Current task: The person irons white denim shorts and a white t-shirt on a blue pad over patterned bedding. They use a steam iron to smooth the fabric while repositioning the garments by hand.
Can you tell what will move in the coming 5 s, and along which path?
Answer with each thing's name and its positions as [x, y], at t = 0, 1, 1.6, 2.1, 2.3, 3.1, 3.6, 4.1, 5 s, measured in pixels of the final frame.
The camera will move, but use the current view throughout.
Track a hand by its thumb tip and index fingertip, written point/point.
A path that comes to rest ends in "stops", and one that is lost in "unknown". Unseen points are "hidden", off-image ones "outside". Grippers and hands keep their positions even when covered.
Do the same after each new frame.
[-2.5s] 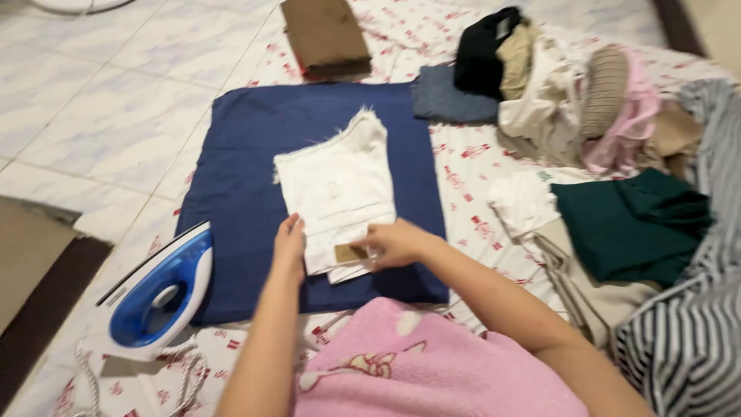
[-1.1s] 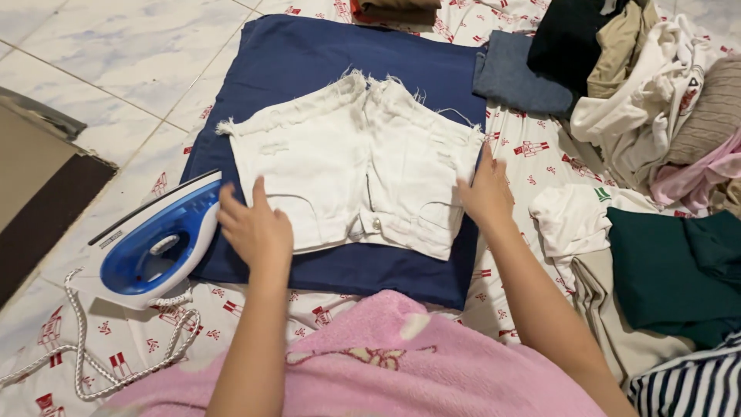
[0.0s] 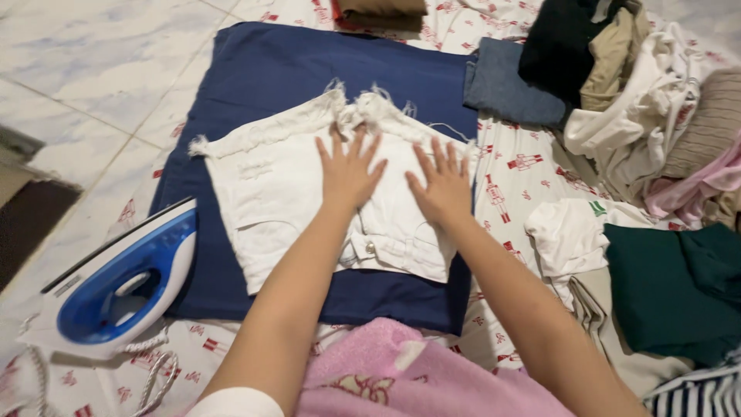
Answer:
white denim shorts: [345, 191] [321, 210] stops
blue and white steam iron: [119, 287] [142, 287] [365, 178] [376, 210] [374, 193] [387, 195] [424, 207] [455, 198] [398, 237]
left hand: [388, 166]/[381, 134] [177, 308]/[166, 299] [380, 174]/[374, 172] [323, 228]/[302, 191] [346, 283]/[332, 230] [309, 221]/[296, 187] stops
right hand: [407, 175]/[416, 143] [400, 201]/[402, 171] [422, 164]/[405, 187] [387, 190]/[377, 195] [375, 169]/[370, 179] [384, 170]/[386, 183] [424, 176]/[420, 187] [462, 165]/[459, 178] [394, 219]/[396, 226]

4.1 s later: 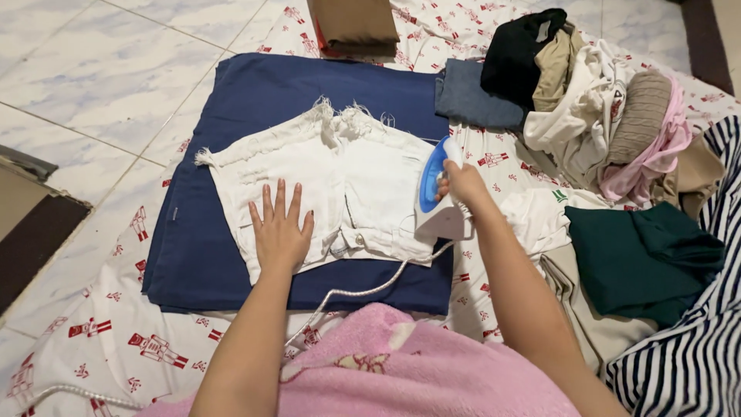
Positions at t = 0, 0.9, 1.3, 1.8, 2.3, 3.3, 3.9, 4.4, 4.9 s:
blue and white steam iron: [440, 191] [392, 223] [408, 186] [428, 162] [432, 165] [427, 171] [369, 162] [261, 205] [245, 203]
left hand: [311, 217]/[299, 187] [311, 216]/[299, 186] [311, 213]/[298, 182] [430, 197]/[424, 163] [436, 192]/[433, 162] [431, 198]/[424, 166] [349, 338]/[347, 338] [266, 282]/[262, 294] [262, 283]/[268, 293]
right hand: [445, 161]/[442, 173] [388, 205]/[390, 214] [412, 188]/[411, 191] [454, 164]/[440, 152] [463, 160]/[446, 152] [449, 167]/[436, 156] [386, 143]/[377, 151] [250, 179]/[259, 194] [230, 178]/[243, 195]

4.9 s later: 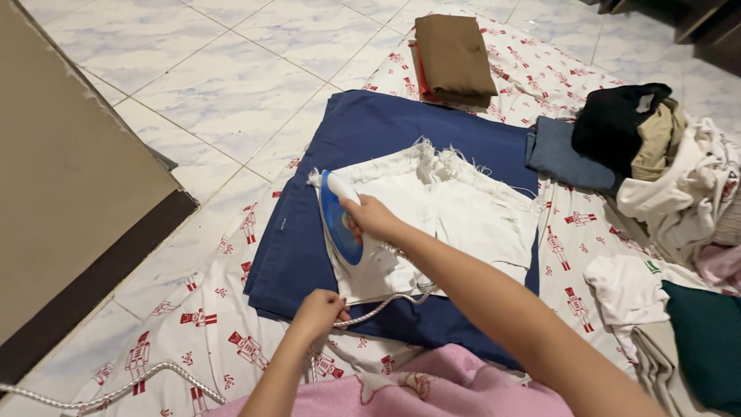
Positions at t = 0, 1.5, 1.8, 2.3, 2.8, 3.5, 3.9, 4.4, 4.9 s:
blue and white steam iron: [347, 222] [434, 232] [407, 238] [376, 263] [378, 268] [373, 260] [385, 256] [413, 243] [419, 252]
left hand: [343, 299]/[346, 310] [345, 300]/[344, 314] [343, 304]/[343, 317] [340, 295]/[341, 309] [344, 282]/[340, 293] [336, 294]/[338, 293] stops
right hand: [341, 199]/[346, 215] [433, 205]/[435, 223] [409, 223]/[410, 230] [366, 247]/[372, 253] [370, 249]/[380, 263] [367, 246]/[376, 259] [375, 237]/[381, 248] [408, 224]/[410, 236] [412, 233]/[419, 245]

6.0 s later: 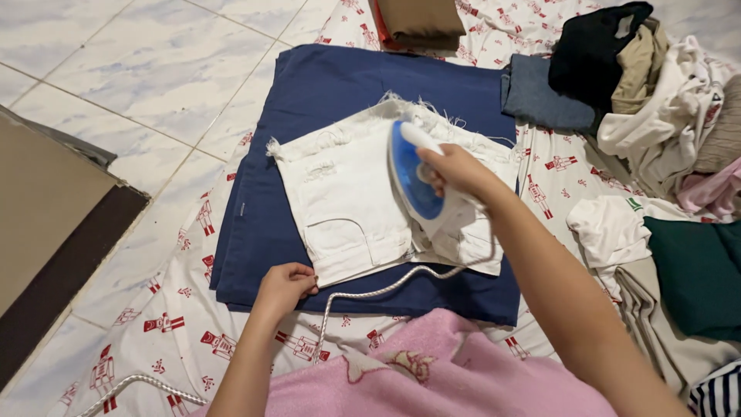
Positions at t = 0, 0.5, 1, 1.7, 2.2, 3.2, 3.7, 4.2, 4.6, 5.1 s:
white denim shorts: [384, 191] [384, 191] [384, 191] [384, 191] [384, 191] [406, 186] [453, 96] [467, 76] [412, 136] [394, 186]
blue and white steam iron: [421, 176] [452, 192] [455, 174] [528, 168] [301, 255] [261, 288] stops
left hand: [312, 278]/[314, 277] [310, 278]/[312, 277] [307, 277]/[308, 276] [410, 250]/[409, 242] [317, 247]/[290, 248] [464, 221]/[444, 194] [402, 42]/[428, 13] [343, 16]/outside [337, 192]/[348, 167] [346, 261]/[340, 256]
right hand: [419, 154]/[424, 171] [453, 174]/[455, 190] [450, 152]/[451, 170] [497, 177]/[510, 177] [418, 246]/[413, 230] [512, 175]/[503, 160] [476, 190]/[436, 201] [569, 96]/[556, 65] [502, 161]/[491, 151] [477, 213]/[501, 171]

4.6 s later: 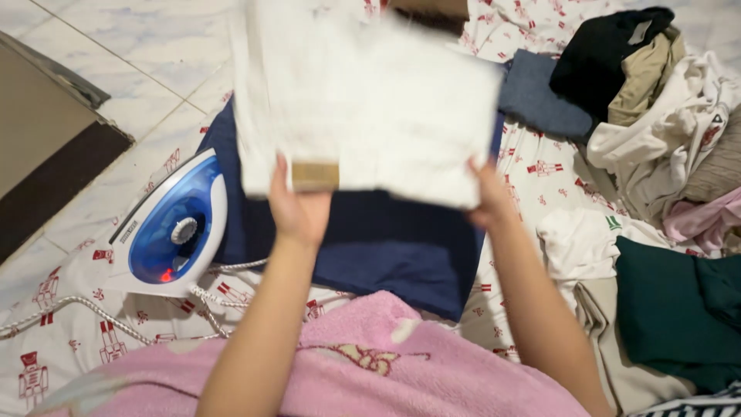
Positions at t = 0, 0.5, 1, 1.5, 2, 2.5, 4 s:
white denim shorts: [365, 110] [347, 160] stops
blue and white steam iron: [174, 229] [174, 229] [168, 229] [294, 156] [389, 175] [379, 126] [447, 167]
left hand: [278, 155]/[299, 133] [293, 232]/[293, 227] [211, 243]/[198, 226] [293, 175]/[301, 164] [355, 173]/[359, 155] [321, 192]/[313, 160] [319, 188]/[311, 157]
right hand: [466, 155]/[462, 145] [434, 205]/[466, 165] [384, 223]/[385, 191] [426, 174]/[420, 175] [411, 165]/[404, 171] [382, 112]/[384, 123] [454, 150]/[452, 159]

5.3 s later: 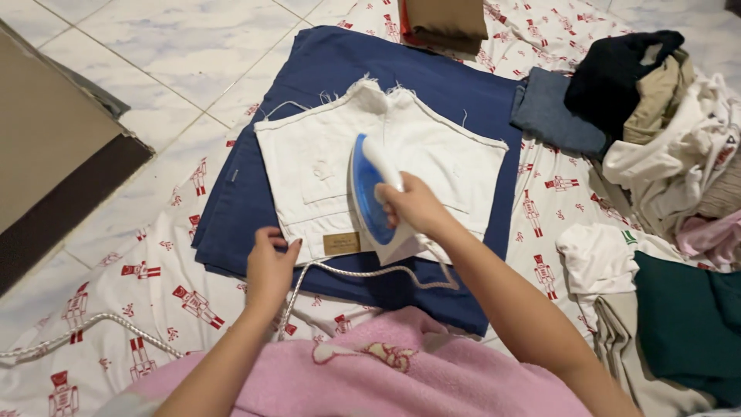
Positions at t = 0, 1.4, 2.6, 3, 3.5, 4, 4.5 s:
blue and white steam iron: [380, 197] [320, 193] [304, 204] [329, 206] [342, 158] [376, 157] [412, 150]
left hand: [298, 241]/[278, 233] [297, 264]/[298, 272] [262, 258]/[265, 273] [280, 244]/[280, 259] [292, 245]/[286, 259] [303, 254]/[290, 265] [300, 257]/[289, 268]
right hand: [381, 187]/[385, 195] [318, 185]/[324, 192] [303, 202]/[309, 208] [326, 202]/[332, 208] [341, 151]/[346, 160] [379, 152]/[382, 162] [417, 137]/[417, 145]

